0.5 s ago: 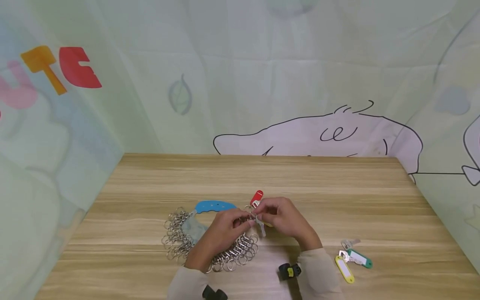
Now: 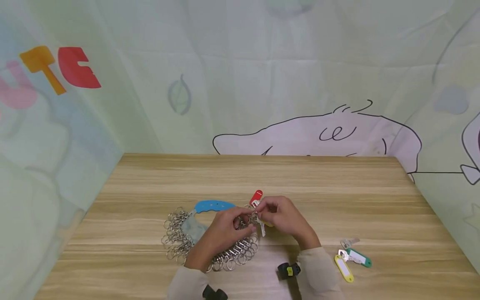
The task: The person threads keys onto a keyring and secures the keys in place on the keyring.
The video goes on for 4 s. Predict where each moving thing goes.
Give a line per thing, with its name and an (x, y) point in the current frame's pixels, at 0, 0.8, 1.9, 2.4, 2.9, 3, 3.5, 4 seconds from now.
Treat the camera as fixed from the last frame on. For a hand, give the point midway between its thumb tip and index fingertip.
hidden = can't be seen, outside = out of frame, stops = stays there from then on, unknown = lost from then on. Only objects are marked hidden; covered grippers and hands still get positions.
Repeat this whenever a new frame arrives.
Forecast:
key with yellow tag: (265, 225) (262, 226) (274, 227) stops
left hand: (247, 219) (246, 222) (245, 224) (243, 233) (250, 236) (251, 235) (246, 209) (249, 233)
right hand: (249, 214) (246, 214) (268, 222) (275, 218) (280, 207) (286, 204) (326, 203) (316, 203)

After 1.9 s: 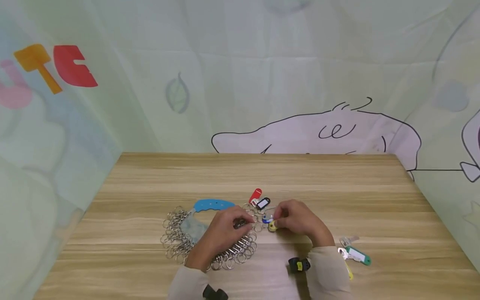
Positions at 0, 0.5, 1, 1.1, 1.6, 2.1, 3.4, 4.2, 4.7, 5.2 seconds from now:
left hand: (244, 223) (242, 232) (250, 235) (251, 234) (245, 208) (248, 232) (245, 223) stops
right hand: (267, 221) (274, 217) (279, 205) (286, 203) (325, 202) (315, 202) (254, 225) (245, 223) stops

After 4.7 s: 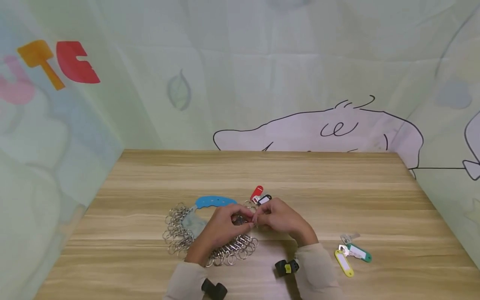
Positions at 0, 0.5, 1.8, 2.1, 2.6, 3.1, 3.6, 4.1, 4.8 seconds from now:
key with green tag: (357, 252) (357, 252) (357, 252) (358, 251) (330, 220) (273, 212) (263, 208) (266, 230) (266, 231)
right hand: (247, 220) (248, 220) (325, 218) (340, 237) (323, 209) (263, 200) (247, 217) (246, 222) (247, 221)

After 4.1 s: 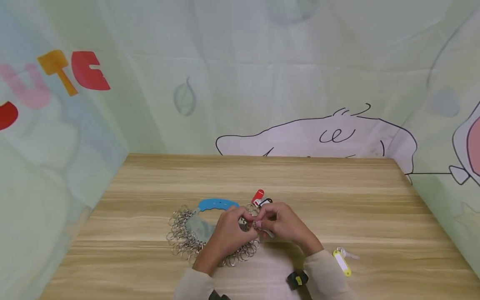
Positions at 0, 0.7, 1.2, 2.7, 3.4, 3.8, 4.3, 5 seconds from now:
key with green tag: (268, 229) (269, 230) (269, 229) (268, 228) (269, 225) (270, 221) stops

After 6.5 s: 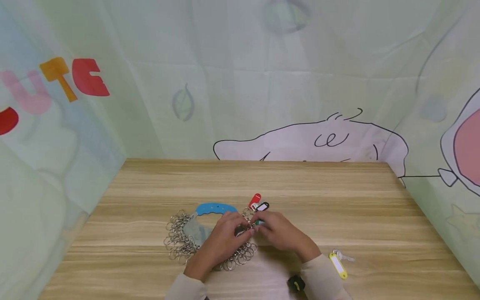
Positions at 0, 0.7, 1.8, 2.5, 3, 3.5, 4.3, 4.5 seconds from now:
key with green tag: (259, 223) (261, 222) (261, 225) (271, 239) (273, 240) stops
key with yellow tag: (338, 263) (338, 263) (338, 263) (338, 263) (338, 263) (338, 263) (337, 260) (332, 253)
left hand: (244, 229) (244, 228) (244, 227) (245, 234) (244, 236) (245, 241) stops
right hand: (244, 225) (244, 223) (245, 226) (258, 231) (265, 236) (299, 227) (322, 246) (319, 240)

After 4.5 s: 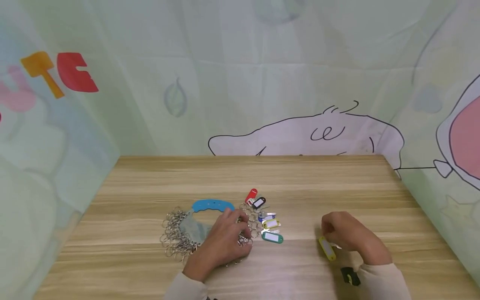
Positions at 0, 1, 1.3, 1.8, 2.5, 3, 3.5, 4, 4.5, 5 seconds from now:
key with yellow tag: (328, 247) (273, 217) (272, 217) (270, 217) (267, 218) (268, 219) (251, 227) (251, 228) (251, 228) (258, 227)
left hand: (241, 240) (239, 237) (239, 234) (240, 243) (237, 240) (234, 232) (233, 229) (237, 231) stops
right hand: (315, 235) (269, 206) (267, 206) (266, 208) (262, 210) (256, 206) (240, 223) (239, 223) (239, 224) (245, 218)

